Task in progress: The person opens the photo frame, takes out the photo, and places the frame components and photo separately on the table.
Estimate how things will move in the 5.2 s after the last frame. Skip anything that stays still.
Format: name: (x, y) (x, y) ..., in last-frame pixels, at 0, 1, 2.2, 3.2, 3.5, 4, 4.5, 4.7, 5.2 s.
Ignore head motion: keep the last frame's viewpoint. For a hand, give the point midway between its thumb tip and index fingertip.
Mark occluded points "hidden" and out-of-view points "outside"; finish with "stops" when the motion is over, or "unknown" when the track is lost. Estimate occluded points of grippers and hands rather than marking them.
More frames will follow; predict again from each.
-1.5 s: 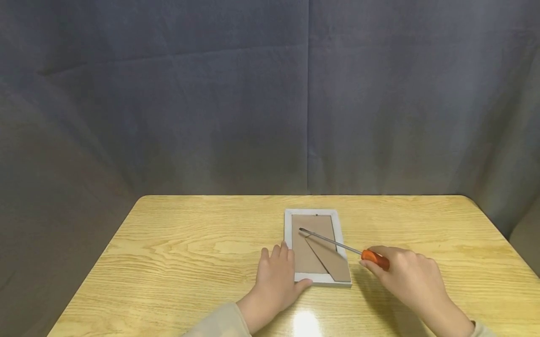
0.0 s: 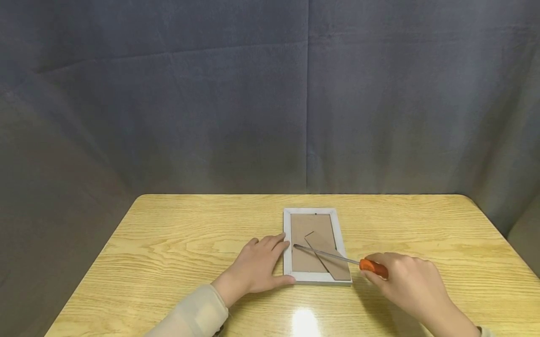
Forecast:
orange-handled screwdriver: (360, 264) (360, 264) (317, 237) (307, 233) (323, 233) (345, 239) (361, 242) (368, 243) (387, 244)
right hand: (360, 264) (361, 266) (334, 229) (313, 227) (331, 228) (352, 241) (361, 242) (368, 243) (385, 244)

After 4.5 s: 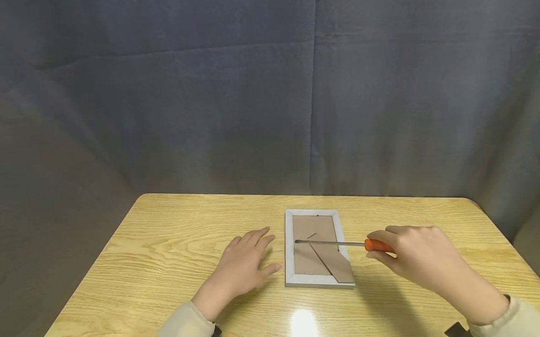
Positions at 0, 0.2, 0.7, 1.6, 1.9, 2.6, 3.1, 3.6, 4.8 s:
orange-handled screwdriver: (365, 244) (372, 245) (391, 248) (422, 243) (433, 244) (441, 248) stops
left hand: (278, 245) (268, 242) (255, 248) (250, 251) (252, 253) (254, 256) (256, 259) (257, 263) (270, 245)
right hand: (365, 245) (372, 246) (389, 247) (419, 242) (429, 242) (436, 246) (438, 246) (434, 239) (375, 228)

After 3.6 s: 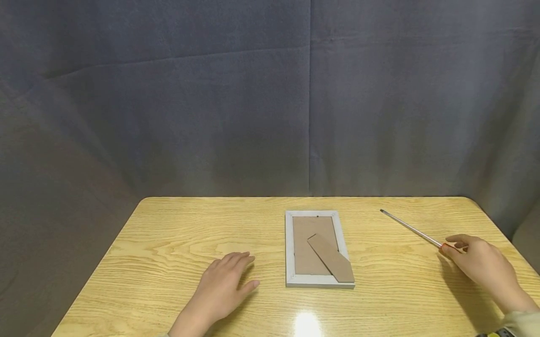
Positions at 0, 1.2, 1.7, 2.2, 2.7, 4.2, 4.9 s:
gray photo frame: (317, 247) (317, 247) (317, 247) (317, 247) (317, 247) (313, 240) (305, 236)
brown backing board with stand: (316, 246) (316, 246) (316, 246) (316, 246) (316, 247) (312, 238) (303, 235)
left hand: (258, 263) (271, 246) (279, 238) (287, 231) (290, 233) (288, 236) (285, 229)
right hand: (433, 239) (374, 228) (353, 226) (342, 227) (336, 229) (327, 215) (314, 210)

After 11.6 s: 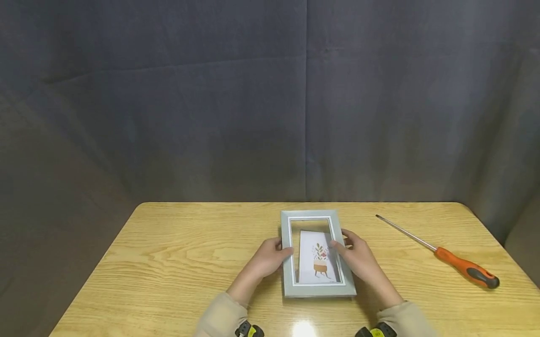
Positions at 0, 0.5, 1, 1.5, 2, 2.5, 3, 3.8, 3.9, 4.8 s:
gray photo frame: (315, 252) (289, 248) (268, 247) (244, 253) (230, 253) (226, 256) stops
left hand: (291, 239) (267, 234) (249, 235) (224, 241) (214, 244) (208, 247) (210, 246) (220, 231) (223, 232) (249, 242)
right hand: (334, 232) (314, 231) (294, 230) (270, 235) (254, 240) (248, 247) (248, 248) (260, 235) (262, 235) (298, 234)

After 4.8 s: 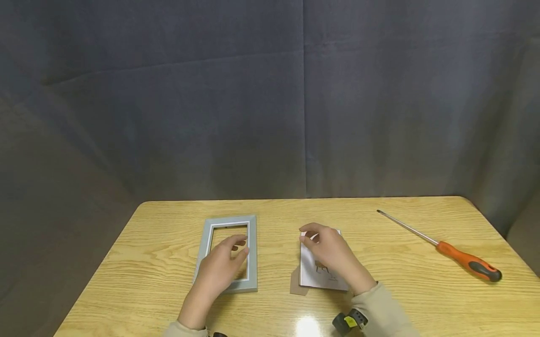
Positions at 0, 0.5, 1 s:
left hand: (250, 239) (266, 245) (272, 248)
right hand: (299, 230) (316, 227) (324, 231)

